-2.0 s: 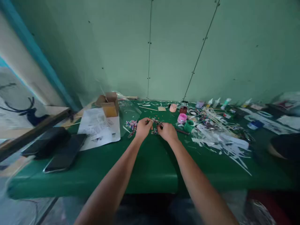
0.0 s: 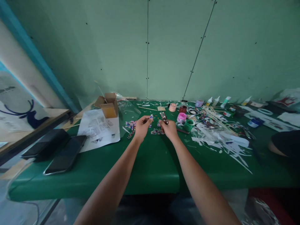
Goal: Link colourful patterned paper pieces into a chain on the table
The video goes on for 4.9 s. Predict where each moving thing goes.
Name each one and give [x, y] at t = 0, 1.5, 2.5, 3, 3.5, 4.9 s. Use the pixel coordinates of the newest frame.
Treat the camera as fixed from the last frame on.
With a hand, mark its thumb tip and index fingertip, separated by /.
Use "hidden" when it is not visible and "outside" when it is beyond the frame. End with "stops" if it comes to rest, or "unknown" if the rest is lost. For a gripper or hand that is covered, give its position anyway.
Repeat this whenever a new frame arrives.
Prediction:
metal punch pliers: [164, 117] [158, 123] [158, 124] [159, 125] [159, 125] hidden
left hand: [152, 119]/[152, 120] [151, 120]/[151, 122] [150, 121]/[152, 123] stops
right hand: [160, 120]/[161, 128] [156, 125]/[157, 128] [157, 127]/[158, 130] [158, 127]/[160, 130] [158, 126]/[159, 128] [167, 119]/[165, 117]

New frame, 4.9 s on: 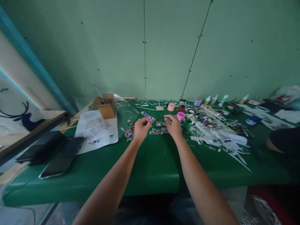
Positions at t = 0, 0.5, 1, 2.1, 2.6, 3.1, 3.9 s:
right hand: [165, 119]/[163, 116] [154, 121]/[152, 117] [155, 121]/[154, 122] [155, 121]/[153, 120] [156, 119]/[157, 125] [158, 118]/[157, 125] [157, 122]/[155, 122]

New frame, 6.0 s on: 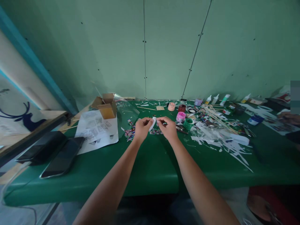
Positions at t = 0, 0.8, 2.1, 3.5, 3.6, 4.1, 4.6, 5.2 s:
right hand: [159, 121]/[157, 121] [159, 120]/[157, 121] [158, 123]/[155, 123] [158, 123]/[156, 122] [158, 124]/[156, 123] [161, 126]/[158, 127] [159, 122]/[157, 121] [160, 123]/[157, 122]

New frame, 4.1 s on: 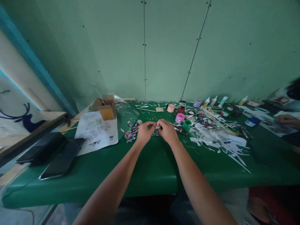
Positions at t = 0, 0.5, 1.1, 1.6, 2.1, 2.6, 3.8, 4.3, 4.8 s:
colourful patterned paper strip: [156, 126] [154, 123] [155, 124] [160, 124] [164, 123] [167, 123] [158, 122] [161, 122] [155, 122]
colourful patterned paper chain: [132, 133] [132, 133] [132, 133] [132, 133] [135, 126] [135, 127] [144, 119] [140, 120] [138, 120]
left hand: [154, 125]/[156, 124] [152, 122]/[153, 122] [154, 123]/[154, 123] [143, 120]/[143, 119] [143, 131]/[144, 128] [146, 129]/[145, 127] [152, 124]/[150, 124] [149, 121]/[146, 124] [148, 120]/[146, 123]
right hand: [160, 127]/[158, 128] [159, 124]/[157, 123] [160, 124]/[156, 123] [162, 121]/[165, 124] unknown

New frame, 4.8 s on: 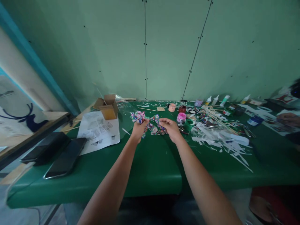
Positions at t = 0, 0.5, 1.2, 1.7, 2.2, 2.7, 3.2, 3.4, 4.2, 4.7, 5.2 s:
colourful patterned paper strip: [157, 121] [156, 124] [158, 122] [160, 120] [164, 119] [156, 126] [157, 126] [157, 126] [157, 126] [154, 122] [147, 119]
colourful patterned paper chain: [140, 119] [141, 119] [144, 115] [148, 117] [150, 123] [143, 115] [143, 115] [142, 116] [144, 115] [132, 114] [128, 114]
left hand: [150, 119]/[148, 123] [147, 119]/[144, 123] [152, 120]/[153, 119] [150, 122]/[150, 124] [152, 128]/[149, 131] [151, 120]/[148, 122] [156, 124]/[153, 125] [156, 123]/[153, 125] [156, 124]/[153, 125] [146, 119]/[143, 121] [141, 118]/[139, 120]
right hand: [160, 122]/[159, 120] [159, 122]/[159, 122] [161, 119]/[160, 122] [164, 119]/[162, 119] [169, 116]/[168, 116] [156, 123]/[156, 124] [157, 123]/[156, 125] [157, 123]/[156, 123] [157, 123]/[156, 124] [169, 114]/[166, 113] unknown

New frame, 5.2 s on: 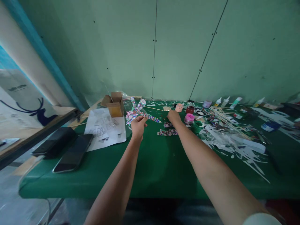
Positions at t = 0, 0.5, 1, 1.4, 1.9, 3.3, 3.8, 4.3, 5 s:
colourful patterned paper strip: [154, 119] [157, 122] [161, 124] [160, 123] [160, 123] [160, 123] [161, 134] stops
colourful patterned paper chain: [135, 112] [141, 112] [146, 113] [148, 113] [149, 113] [147, 113] [148, 114] [154, 123] [151, 121]
left hand: [148, 117]/[146, 119] [154, 120]/[152, 121] [158, 122]/[155, 123] [160, 122]/[158, 123] [160, 122]/[158, 124] [159, 121]/[157, 122] [158, 126]/[155, 125] [157, 123]/[157, 122] [162, 124]/[160, 127]

